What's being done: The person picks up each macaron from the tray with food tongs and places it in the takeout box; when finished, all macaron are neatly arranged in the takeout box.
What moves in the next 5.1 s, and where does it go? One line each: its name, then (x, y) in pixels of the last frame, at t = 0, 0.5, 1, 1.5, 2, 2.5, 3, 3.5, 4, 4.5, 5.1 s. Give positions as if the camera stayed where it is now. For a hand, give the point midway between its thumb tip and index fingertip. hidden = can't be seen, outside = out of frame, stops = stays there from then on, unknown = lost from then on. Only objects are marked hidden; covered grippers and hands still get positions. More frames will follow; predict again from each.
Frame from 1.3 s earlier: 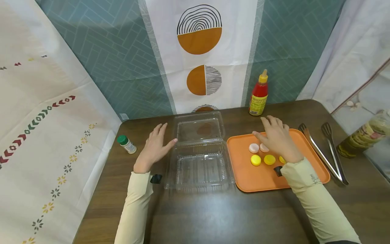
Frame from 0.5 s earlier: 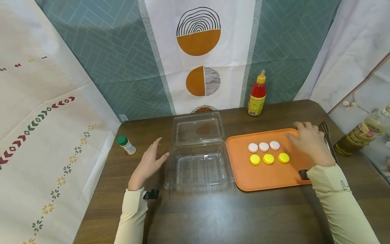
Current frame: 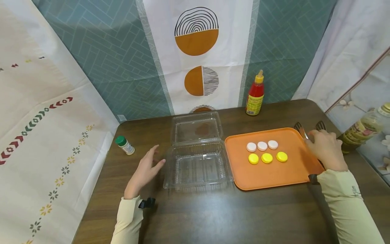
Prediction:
metal food tongs: (321, 149) (321, 149) (321, 149) (321, 147) (323, 143) (323, 142) (315, 142) (306, 150) (302, 152) (301, 151) (295, 144)
pale pink macaron: (273, 144) (273, 144) (273, 144) (273, 144) (273, 144) (273, 144) (273, 144) (273, 144) (273, 144) (273, 144) (269, 135)
left hand: (159, 153) (162, 159) (164, 161) (164, 162) (164, 163) (165, 164) (166, 165) (166, 167) (167, 168) stops
right hand: (306, 136) (313, 145) (320, 146) (321, 146) (319, 148) (319, 145) (312, 143) (302, 149) (299, 153) (297, 154) (292, 146)

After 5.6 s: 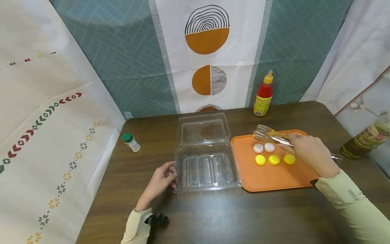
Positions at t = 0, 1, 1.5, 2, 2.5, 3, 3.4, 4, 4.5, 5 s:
metal food tongs: (288, 142) (253, 143) (231, 148) (218, 155) (216, 157) (220, 156) (230, 157) (250, 153) (264, 152) (280, 153)
pale pink macaron: (260, 134) (224, 139) (204, 149) (195, 161) stops
right hand: (284, 145) (244, 146) (225, 152) (214, 160) (212, 163) (217, 162) (225, 163) (243, 157) (260, 157) (276, 155)

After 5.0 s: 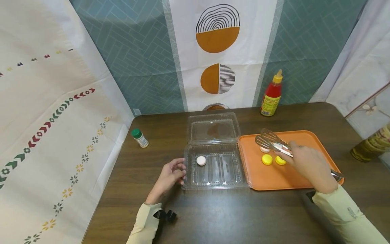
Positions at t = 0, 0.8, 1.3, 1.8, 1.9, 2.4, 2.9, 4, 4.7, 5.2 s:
metal food tongs: (288, 152) (304, 159) (303, 158) (295, 150) (291, 149) (281, 150) (267, 153) (240, 158) (240, 158) (250, 154)
pale pink macaron: (277, 147) (277, 147) (278, 145) (272, 135) (267, 132) (256, 134) (242, 140) (214, 157) stops
right hand: (284, 155) (296, 162) (297, 161) (290, 154) (288, 154) (274, 153) (260, 155) (234, 163) (233, 163) (241, 156)

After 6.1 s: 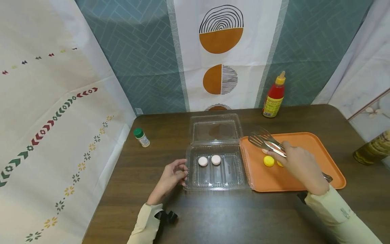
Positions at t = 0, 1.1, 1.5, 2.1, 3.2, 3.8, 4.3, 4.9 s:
metal food tongs: (282, 153) (296, 157) (298, 158) (297, 154) (272, 157) (260, 158) (256, 157) (256, 158)
pale pink macaron: (267, 150) (267, 150) (268, 148) (266, 141) (239, 149) (229, 157) stops
right hand: (276, 155) (288, 161) (290, 162) (289, 157) (266, 163) (253, 163) (250, 164) (249, 165)

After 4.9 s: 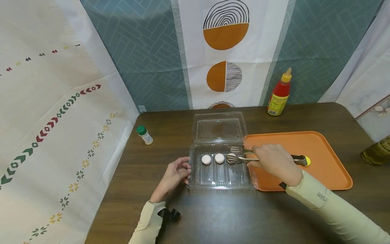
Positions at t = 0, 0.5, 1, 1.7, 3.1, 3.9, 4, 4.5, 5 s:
metal food tongs: (260, 157) (265, 160) (281, 164) (307, 167) (335, 181) (328, 174) (327, 172) (312, 165) (291, 159)
yellow macaron: (306, 161) (306, 161) (306, 161) (306, 161) (304, 160) (298, 153) (296, 151) (281, 146) (262, 143)
right hand: (253, 164) (256, 163) (272, 167) (300, 170) (331, 182) (322, 177) (320, 175) (303, 168) (283, 161)

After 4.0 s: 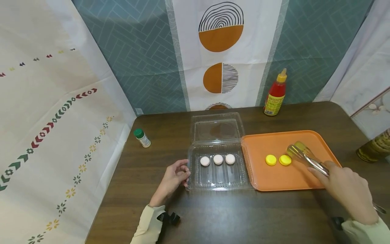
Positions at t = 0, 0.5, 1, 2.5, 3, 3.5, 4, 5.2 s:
metal food tongs: (324, 170) (309, 164) (289, 158) (235, 172) (233, 173) (236, 170) (253, 167) (302, 169)
yellow macaron: (293, 150) (278, 145) (259, 143) (206, 170) (206, 174) stops
right hand: (317, 173) (300, 167) (280, 160) (229, 177) (227, 180) (229, 175) (245, 168) (294, 170)

